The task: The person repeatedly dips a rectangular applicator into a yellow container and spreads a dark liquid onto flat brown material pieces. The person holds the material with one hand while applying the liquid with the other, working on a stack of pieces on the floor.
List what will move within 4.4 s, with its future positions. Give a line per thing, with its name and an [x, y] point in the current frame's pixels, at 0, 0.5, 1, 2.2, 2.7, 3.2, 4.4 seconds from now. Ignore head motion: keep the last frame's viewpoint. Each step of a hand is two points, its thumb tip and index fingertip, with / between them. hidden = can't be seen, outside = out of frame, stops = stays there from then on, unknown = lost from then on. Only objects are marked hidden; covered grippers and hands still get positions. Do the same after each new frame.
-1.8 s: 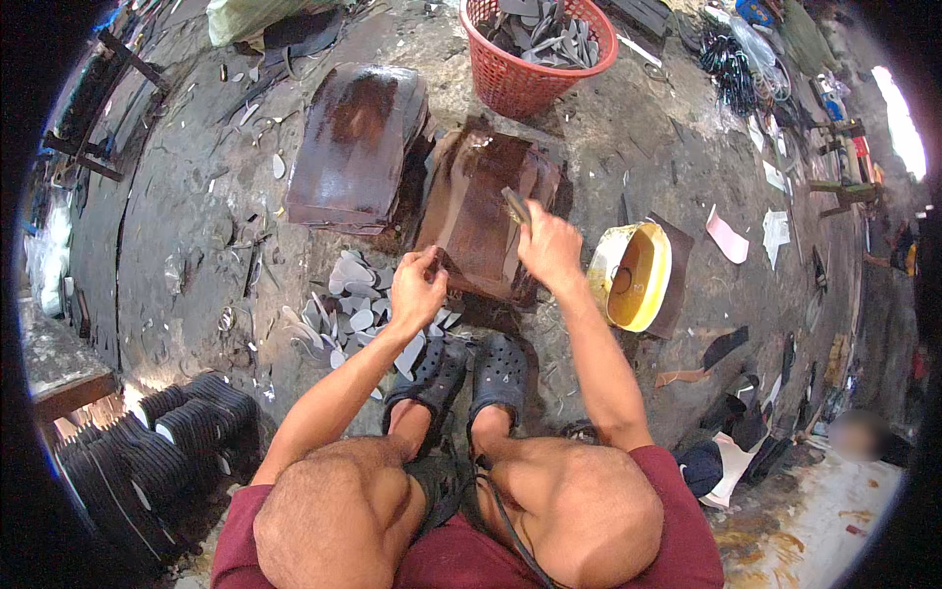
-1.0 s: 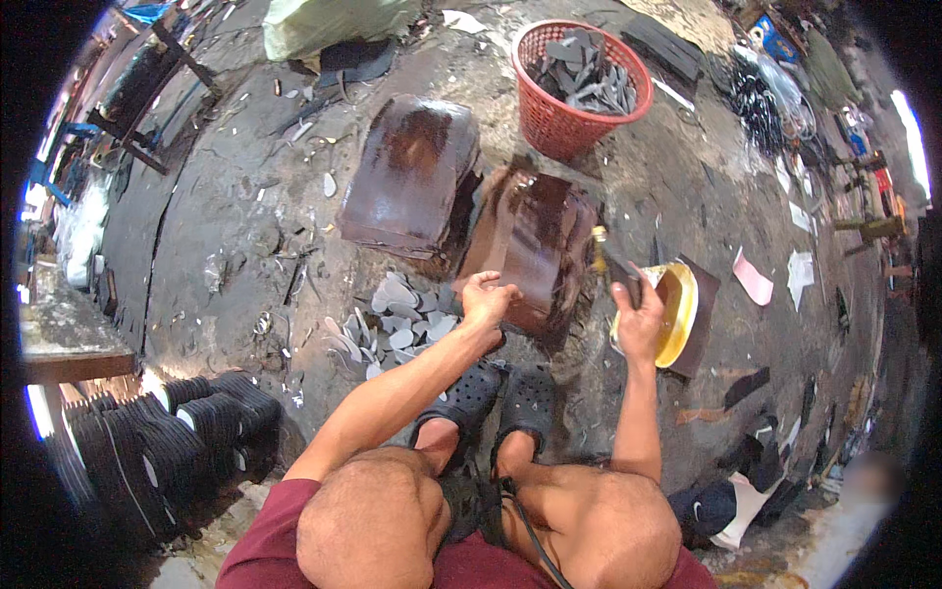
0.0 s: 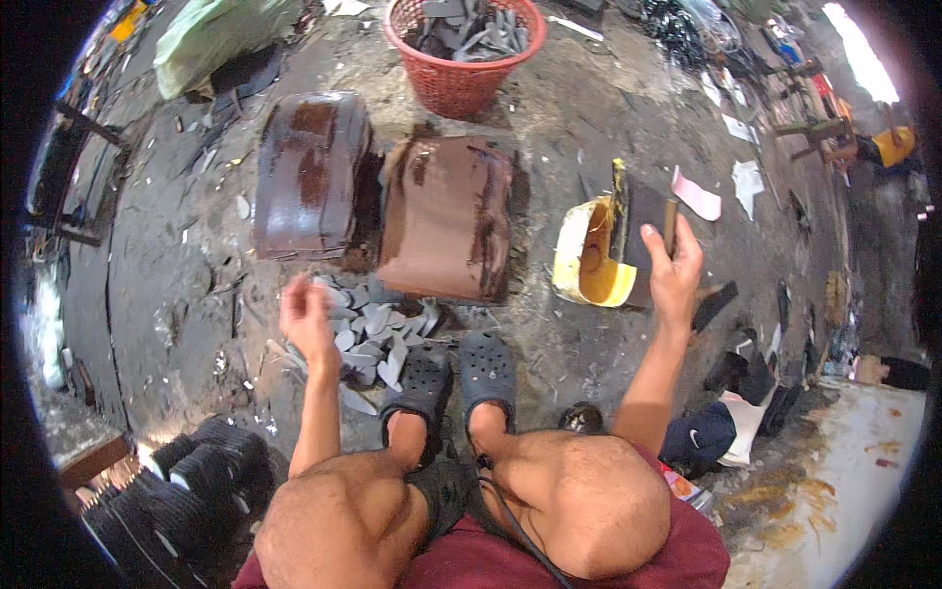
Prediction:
rectangular applicator: [645, 218] [652, 249] [684, 229] [470, 135] [389, 278] [412, 200] [463, 176]
left hand: [325, 285]/[310, 270] [422, 299]/[433, 262] [432, 288]/[447, 257] [440, 296]/[453, 264] [445, 303]/[454, 270] [447, 297]/[462, 261] [463, 298]/[479, 267]
right hand: [647, 228]/[653, 210] [656, 255]/[668, 240] [688, 249]/[693, 225] [463, 152]/[467, 131] [413, 252]/[389, 254] [435, 191]/[416, 187] [484, 190]/[463, 174]

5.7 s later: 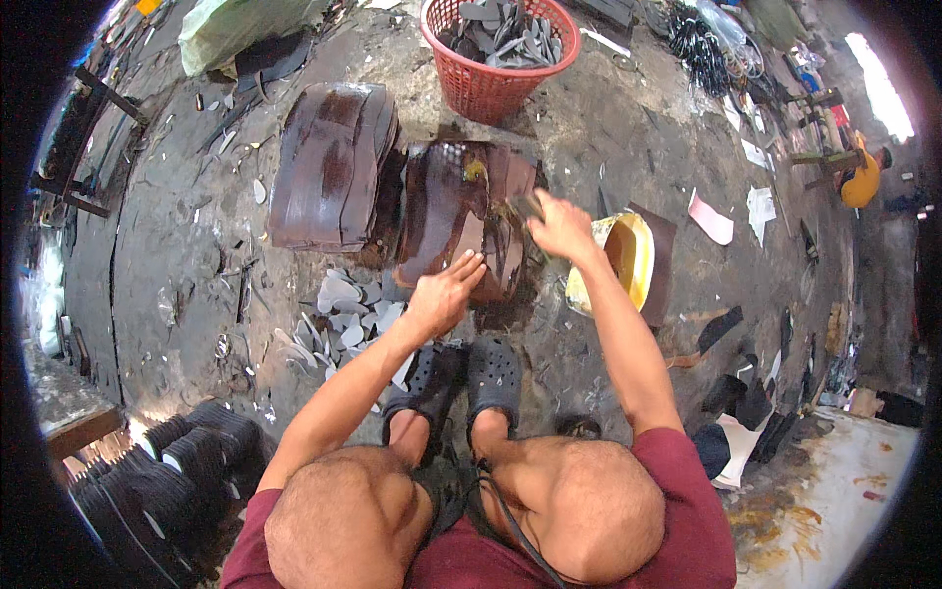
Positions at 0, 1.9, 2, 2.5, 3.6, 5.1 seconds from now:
rectangular applicator: [523, 208] [459, 299] [455, 309] [577, 220] [491, 149] [448, 165]
brown material sheet: [459, 215] [462, 220] [461, 223] [459, 195] [328, 168] [328, 168]
left hand: [459, 296]/[479, 267] [395, 301]/[397, 277] [397, 298]/[398, 277] [449, 243]/[442, 226] [450, 300]/[468, 272] [451, 299]/[468, 266]
right hand: [524, 214]/[530, 189] [466, 315]/[450, 303] [468, 325]/[454, 309] [578, 233]/[589, 213] [507, 169]/[511, 148] [464, 164]/[452, 149]

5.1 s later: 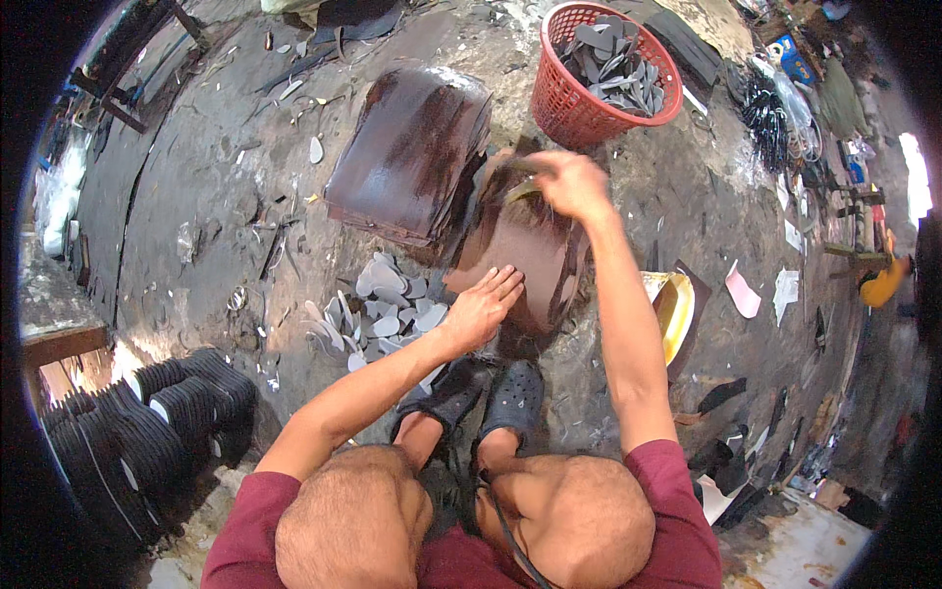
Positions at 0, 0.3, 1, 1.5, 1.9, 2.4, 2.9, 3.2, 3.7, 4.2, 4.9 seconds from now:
rectangular applicator: [527, 180] [514, 186] [502, 215] [485, 243] [460, 284] [541, 204] [577, 193] [576, 222] [543, 283] [562, 198] [521, 242]
left hand: [495, 312]/[520, 284] [504, 323]/[527, 296] [505, 316]/[530, 288] [515, 335]/[539, 306] [528, 380]/[554, 365] [507, 326]/[530, 302] [500, 328]/[528, 304] [500, 317]/[527, 289] [486, 302]/[504, 283] [493, 324]/[519, 288] [444, 295]/[438, 268]
right hand: [543, 184]/[535, 165] [532, 203]/[515, 186] [527, 223]/[508, 215] [509, 248]/[498, 233] [493, 298]/[494, 271] [574, 214]/[550, 193] [592, 211]/[577, 194] [583, 242]/[586, 215] [565, 293]/[550, 273] [567, 230]/[562, 207] [537, 253]/[520, 238]

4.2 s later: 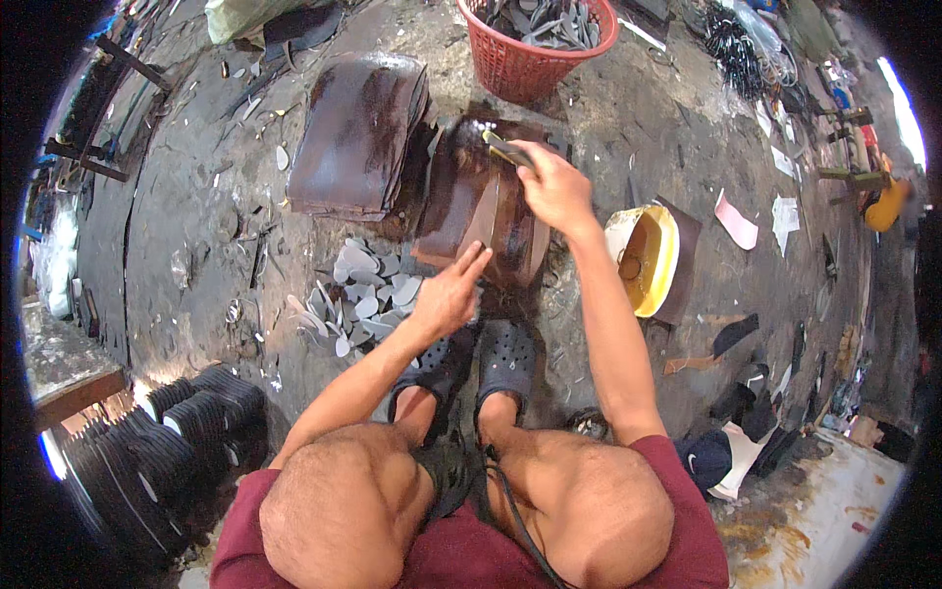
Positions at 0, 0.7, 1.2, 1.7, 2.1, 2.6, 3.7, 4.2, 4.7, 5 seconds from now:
rectangular applicator: [508, 150] [480, 202] [480, 274] [496, 247] [603, 221] [611, 218] [604, 192] [538, 158] [693, 240] [653, 248]
brown material sheet: [478, 202] [476, 196] [480, 193] [479, 196] [492, 191] [366, 110] [350, 136] stops
left hand: [468, 289]/[485, 248] [417, 270]/[407, 245] [414, 274]/[414, 249] [413, 264]/[416, 248] [476, 217]/[465, 201] [327, 138]/[325, 117] [459, 207]/[442, 171] [453, 175]/[408, 146] [478, 278]/[494, 240] [460, 277]/[479, 246]
right hand: [520, 180]/[511, 159] [497, 210]/[478, 199] [487, 293]/[466, 275] [520, 270]/[518, 246] [601, 231]/[608, 223] [606, 226]/[617, 215] [618, 187]/[612, 179] [554, 144]/[542, 149] [688, 240]/[700, 231] [650, 261]/[671, 246]

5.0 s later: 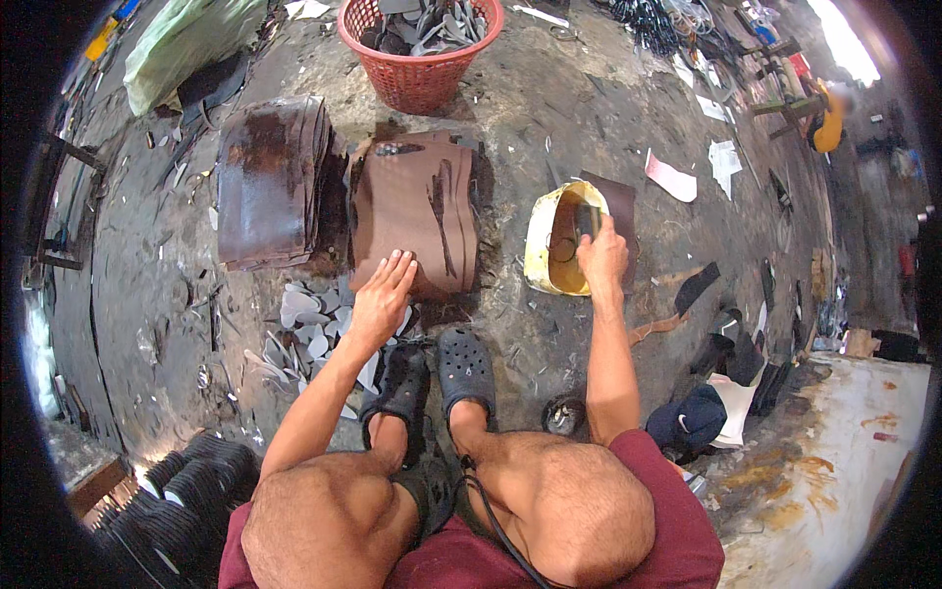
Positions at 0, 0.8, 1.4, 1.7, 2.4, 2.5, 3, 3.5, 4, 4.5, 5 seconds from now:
rectangular applicator: [587, 224] [597, 158] [418, 154] [356, 163] [359, 249] [361, 291] [367, 268] [352, 286] [424, 142] [408, 178] [455, 189]
left hand: [401, 297]/[411, 263] [392, 296]/[409, 263] [408, 307]/[419, 275] [412, 308]/[421, 274] [425, 303]/[429, 269] [425, 304]/[428, 270] [457, 349]/[469, 322] [462, 362]/[482, 338] [427, 296]/[439, 263] [418, 303]/[431, 270] [416, 285]/[429, 247]
right hand: [587, 237]/[605, 217] [604, 179]/[615, 153] [413, 168]/[424, 145] [379, 169]/[363, 157] [382, 244]/[367, 239] [381, 269]/[360, 269] [385, 277]/[381, 268] [376, 291]/[371, 270] [446, 161]/[422, 139] [433, 167]/[409, 170] [462, 195]/[460, 166]

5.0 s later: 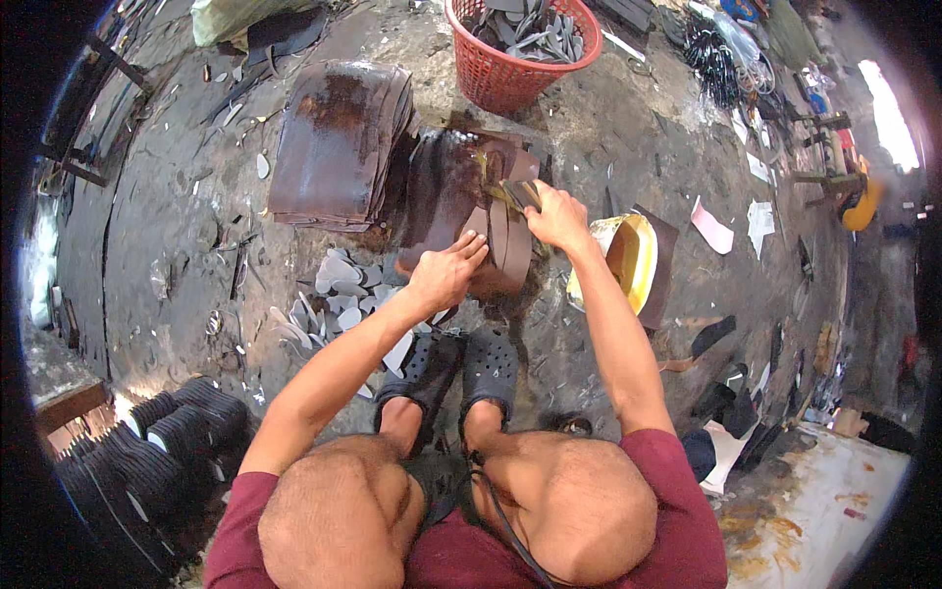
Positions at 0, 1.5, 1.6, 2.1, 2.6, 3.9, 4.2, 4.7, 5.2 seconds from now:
rectangular applicator: [518, 194] [452, 201] [441, 232] [461, 260] [574, 226] [580, 190] [636, 262] [651, 333] [601, 166]
brown material sheet: [456, 206] [456, 206] [451, 207] [455, 205] [459, 174] [329, 145] stops
left hand: [460, 278]/[482, 244] [402, 289]/[395, 264] [390, 286]/[386, 260] [395, 270]/[395, 253] [432, 214]/[423, 179] [433, 289]/[463, 263] [436, 283]/[459, 255] [437, 282]/[458, 251] [438, 287]/[455, 261]
right hand: [524, 202]/[527, 174] [469, 211]/[454, 196] [464, 239]/[446, 228] [485, 280]/[482, 258] [577, 237]/[586, 228] [574, 213]/[583, 194] [637, 264]/[660, 245] [662, 342]/[665, 315] [606, 177]/[625, 146]

